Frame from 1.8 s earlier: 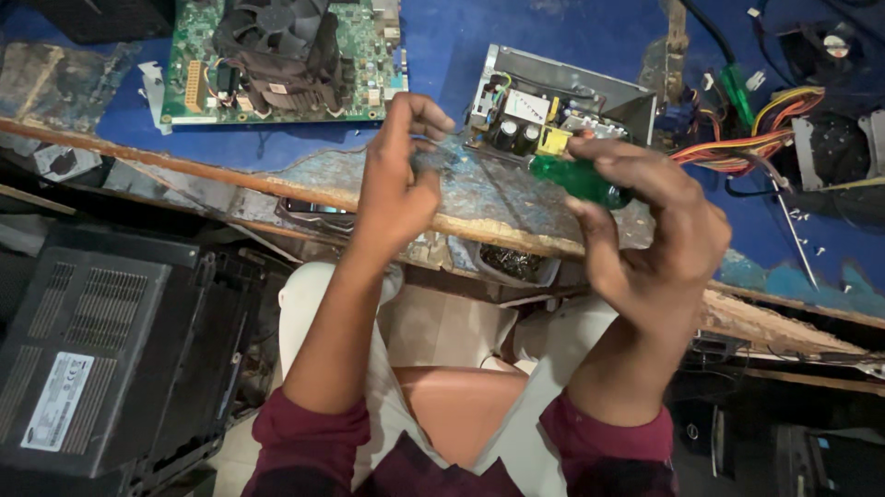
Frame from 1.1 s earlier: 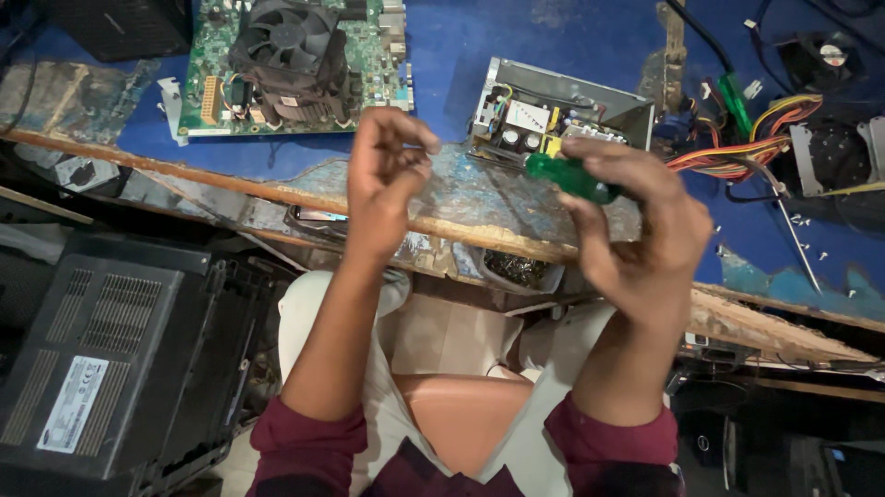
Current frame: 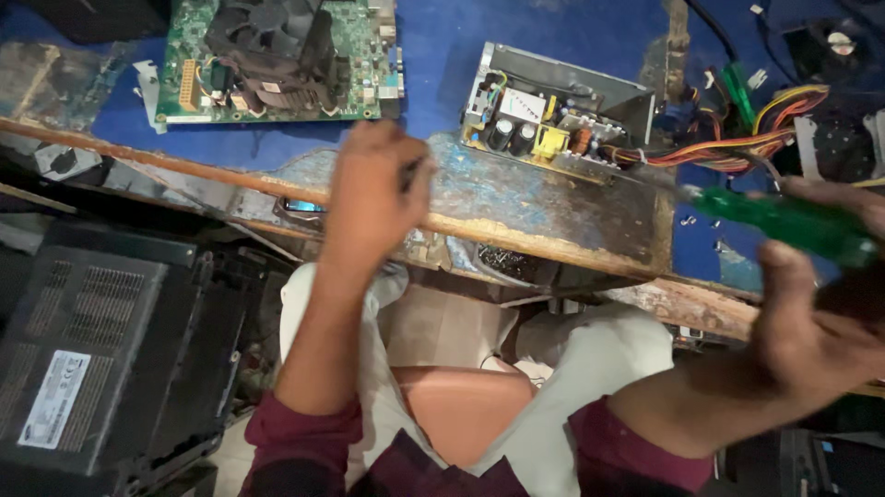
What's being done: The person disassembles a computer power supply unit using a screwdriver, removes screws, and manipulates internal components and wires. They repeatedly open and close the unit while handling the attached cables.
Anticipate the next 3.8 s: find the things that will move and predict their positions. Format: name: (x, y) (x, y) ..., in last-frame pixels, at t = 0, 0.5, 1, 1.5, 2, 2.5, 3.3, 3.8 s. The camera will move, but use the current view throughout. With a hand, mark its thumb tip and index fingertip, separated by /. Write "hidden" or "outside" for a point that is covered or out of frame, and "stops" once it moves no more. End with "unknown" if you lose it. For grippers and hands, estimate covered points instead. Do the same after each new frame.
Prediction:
green-handled screwdriver: (767, 217) (826, 229) (659, 234) (647, 231) (652, 229) (644, 213) stops
left hand: (427, 167)/(423, 159) (363, 146)/(359, 131) (357, 127)/(357, 129) (359, 132)/(356, 132) (350, 143)/(348, 131) (264, 191)/(270, 190) (333, 207)/(318, 172) (332, 212)/(316, 177)
right hand: (777, 245)/(821, 222) (852, 264)/(846, 253) (686, 273)/(672, 246) (668, 258)/(655, 244) (634, 221)/(626, 214) (490, 170)/(521, 119) (483, 171)/(529, 106) (480, 170)/(527, 102)

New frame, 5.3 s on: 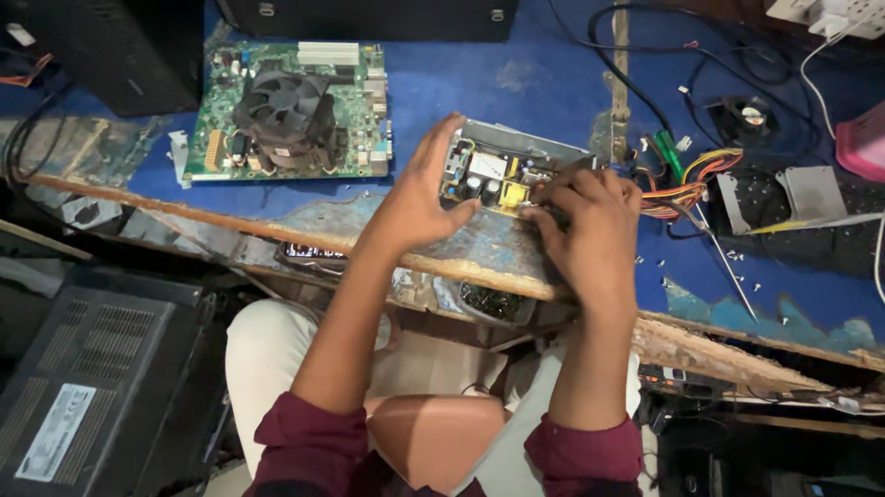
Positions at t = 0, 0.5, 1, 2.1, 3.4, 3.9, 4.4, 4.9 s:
open metal power supply unit: (519, 171) (513, 174) (519, 173) (511, 181) (517, 183) (521, 186) (519, 186) (521, 193)
left hand: (475, 205)/(458, 117) (484, 223)/(457, 129) (501, 225)/(484, 147) (455, 203)/(441, 115) (449, 204)/(455, 134) (455, 205)/(456, 135) (454, 206)/(437, 146) (454, 208)/(445, 148)
right hand: (530, 215)/(541, 202) (521, 215)/(534, 202) (516, 214)/(527, 202) (516, 225)/(535, 209) (489, 189)/(494, 177) (495, 184)/(511, 171) (494, 186)/(524, 170) (559, 210)/(575, 184)

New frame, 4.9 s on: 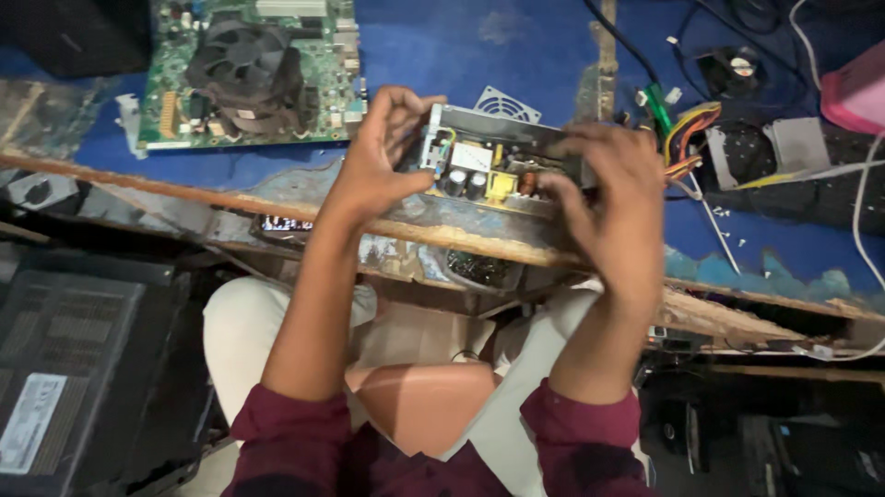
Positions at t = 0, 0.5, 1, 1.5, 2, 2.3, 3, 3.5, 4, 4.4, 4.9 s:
open metal power supply unit: (501, 160) (519, 161) (527, 169) (526, 171) (528, 173) (529, 174) (528, 175) (524, 165) (515, 159) (514, 135) (520, 122)
bundle of multicolored power wires: (673, 159) (686, 157) (696, 149) (693, 152) (694, 153) (694, 153) (688, 155) (692, 154) (682, 142) (651, 138) (687, 115)
left hand: (429, 179)/(417, 113) (439, 192)/(454, 99) (453, 198)/(465, 107) (457, 200)/(463, 107) (457, 203)/(463, 114) (453, 205)/(461, 118) (456, 206)/(463, 123) (456, 199)/(461, 115) (462, 170)/(455, 100) (468, 60)/(450, 89) (478, 45)/(458, 73)
right hand: (543, 179)/(559, 150) (622, 211)/(623, 187) (617, 229)/(627, 193) (581, 242)/(611, 210) (582, 246)/(614, 210) (583, 248)/(616, 213) (584, 246)/(616, 215) (585, 227)/(608, 202) (587, 225)/(624, 167) (625, 168)/(652, 124) (596, 153)/(593, 132)

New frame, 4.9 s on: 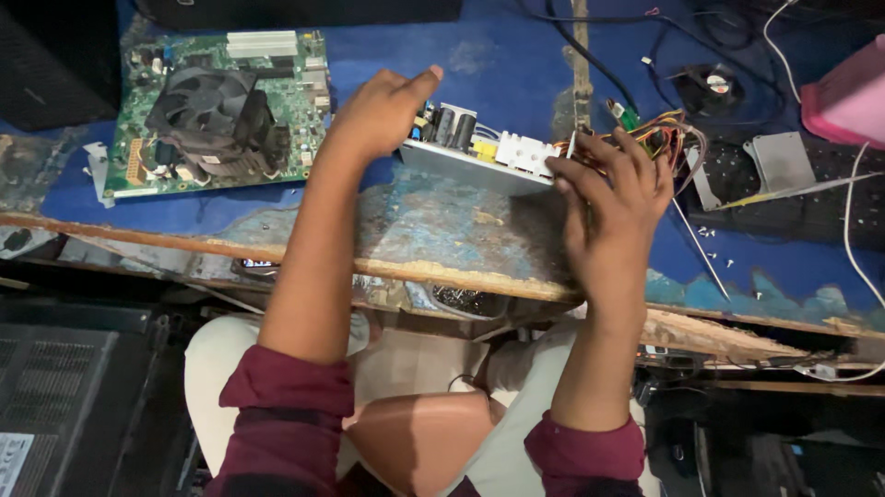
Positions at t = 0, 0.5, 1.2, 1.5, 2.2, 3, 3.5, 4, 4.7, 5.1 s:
open metal power supply unit: (484, 152) (475, 153) (476, 162) (476, 163) (483, 160) (481, 161) (486, 159) (494, 172) stops
bundle of multicolored power wires: (650, 141) (626, 152) (626, 152) (626, 152) (626, 152) (626, 152) (626, 152) (639, 160) (643, 147) (642, 142)
left hand: (438, 76)/(423, 103) (427, 72)/(387, 127) (430, 81)/(408, 127) (427, 82)/(404, 129) (425, 86)/(428, 76) (410, 99)/(426, 74) (439, 79)/(416, 114) (461, 158)/(436, 129) (466, 218)/(457, 127) (471, 217)/(460, 130)
right hand: (561, 183)/(555, 163) (608, 182)/(606, 162) (537, 184)/(555, 161) (545, 184)/(561, 154) (578, 219)/(584, 195) (582, 241)/(597, 203) (588, 224)/(614, 199) (587, 213)/(616, 182) (552, 215)/(590, 189) (563, 207)/(588, 184)

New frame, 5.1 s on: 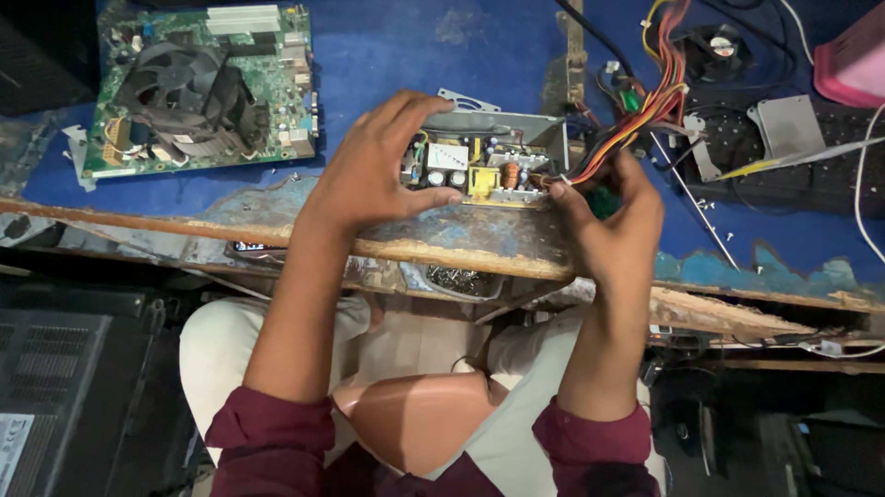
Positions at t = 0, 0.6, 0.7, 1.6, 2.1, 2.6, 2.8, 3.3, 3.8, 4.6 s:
open metal power supply unit: (484, 159) (482, 163) (481, 163) (482, 158) (483, 159) (488, 157) (504, 162) (475, 159) stops
bundle of multicolored power wires: (643, 117) (628, 109) (628, 108) (656, 114) (649, 115) (647, 132) (647, 132) (651, 141) (649, 149) (674, 148)
left hand: (461, 200)/(447, 106) (460, 203)/(442, 111) (459, 202)/(440, 111) (458, 200)/(441, 109) (461, 199)/(441, 106) (459, 188)/(445, 107) (496, 178)/(490, 124) (554, 210)/(551, 110) (543, 217)/(557, 117) (542, 219)/(558, 123)
right hand: (558, 188)/(585, 164) (552, 190)/(608, 136) (552, 190)/(607, 134) (552, 187)/(616, 146) (557, 189)/(620, 140) (612, 183)/(629, 171) (602, 188)/(606, 158) (590, 187)/(593, 163) (585, 183)/(590, 174) (581, 184)/(581, 169)

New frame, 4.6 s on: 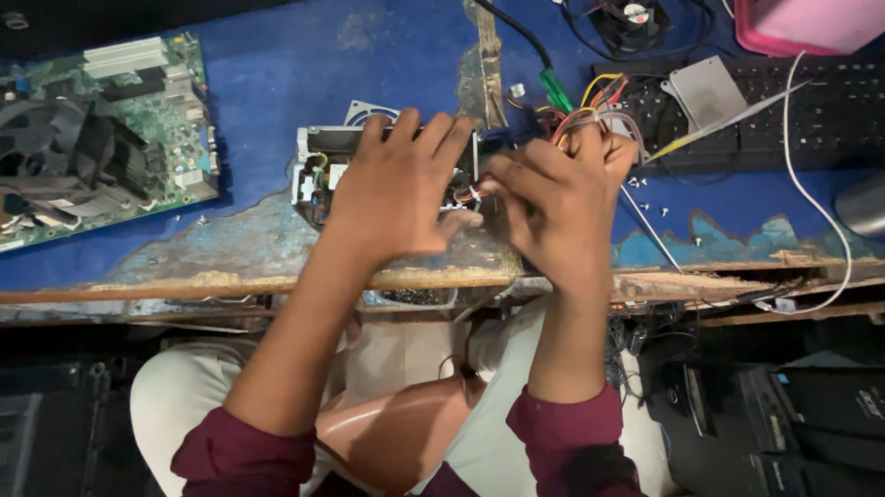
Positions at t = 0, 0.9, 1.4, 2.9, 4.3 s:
bundle of multicolored power wires: (588, 124) (579, 135) (512, 132) (593, 159) (523, 217)
left hand: (467, 222)/(461, 119) (472, 225)/(455, 121) (457, 225)/(453, 131) (474, 219)/(449, 115) (460, 231)/(466, 159)
right hand: (494, 182)/(489, 167) (529, 185)/(529, 185) (493, 182)/(508, 187) (495, 185)/(536, 157) (471, 193)/(486, 177)

